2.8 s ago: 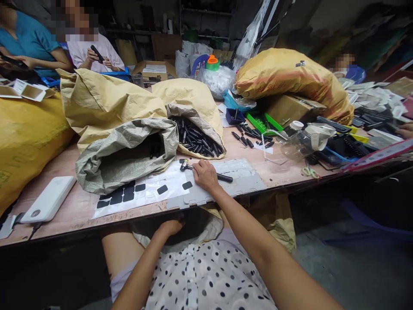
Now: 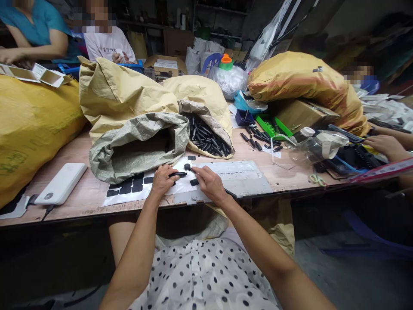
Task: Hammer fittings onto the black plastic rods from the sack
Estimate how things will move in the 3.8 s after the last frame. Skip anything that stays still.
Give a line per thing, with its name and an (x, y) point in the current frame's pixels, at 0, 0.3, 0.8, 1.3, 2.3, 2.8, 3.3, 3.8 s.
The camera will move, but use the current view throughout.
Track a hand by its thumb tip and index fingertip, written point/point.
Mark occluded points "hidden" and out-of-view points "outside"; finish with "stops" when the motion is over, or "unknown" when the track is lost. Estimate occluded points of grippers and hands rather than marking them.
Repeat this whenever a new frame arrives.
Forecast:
small hammer with black handle: (209, 181) (212, 173) (210, 170) (210, 171) (210, 171) (209, 172) (202, 184) (208, 182)
black plastic rod: (177, 175) (176, 176) (191, 223) hidden hidden hidden hidden hidden
left hand: (176, 176)/(180, 174) (177, 177)/(178, 174) (191, 222)/(190, 220) unknown
right hand: (197, 174)/(189, 167) (200, 167)/(194, 163) (197, 167)/(195, 164) (197, 167)/(196, 166) (197, 167)/(195, 166) (197, 166)/(192, 163) (188, 178)/(179, 171) (195, 176)/(187, 169)

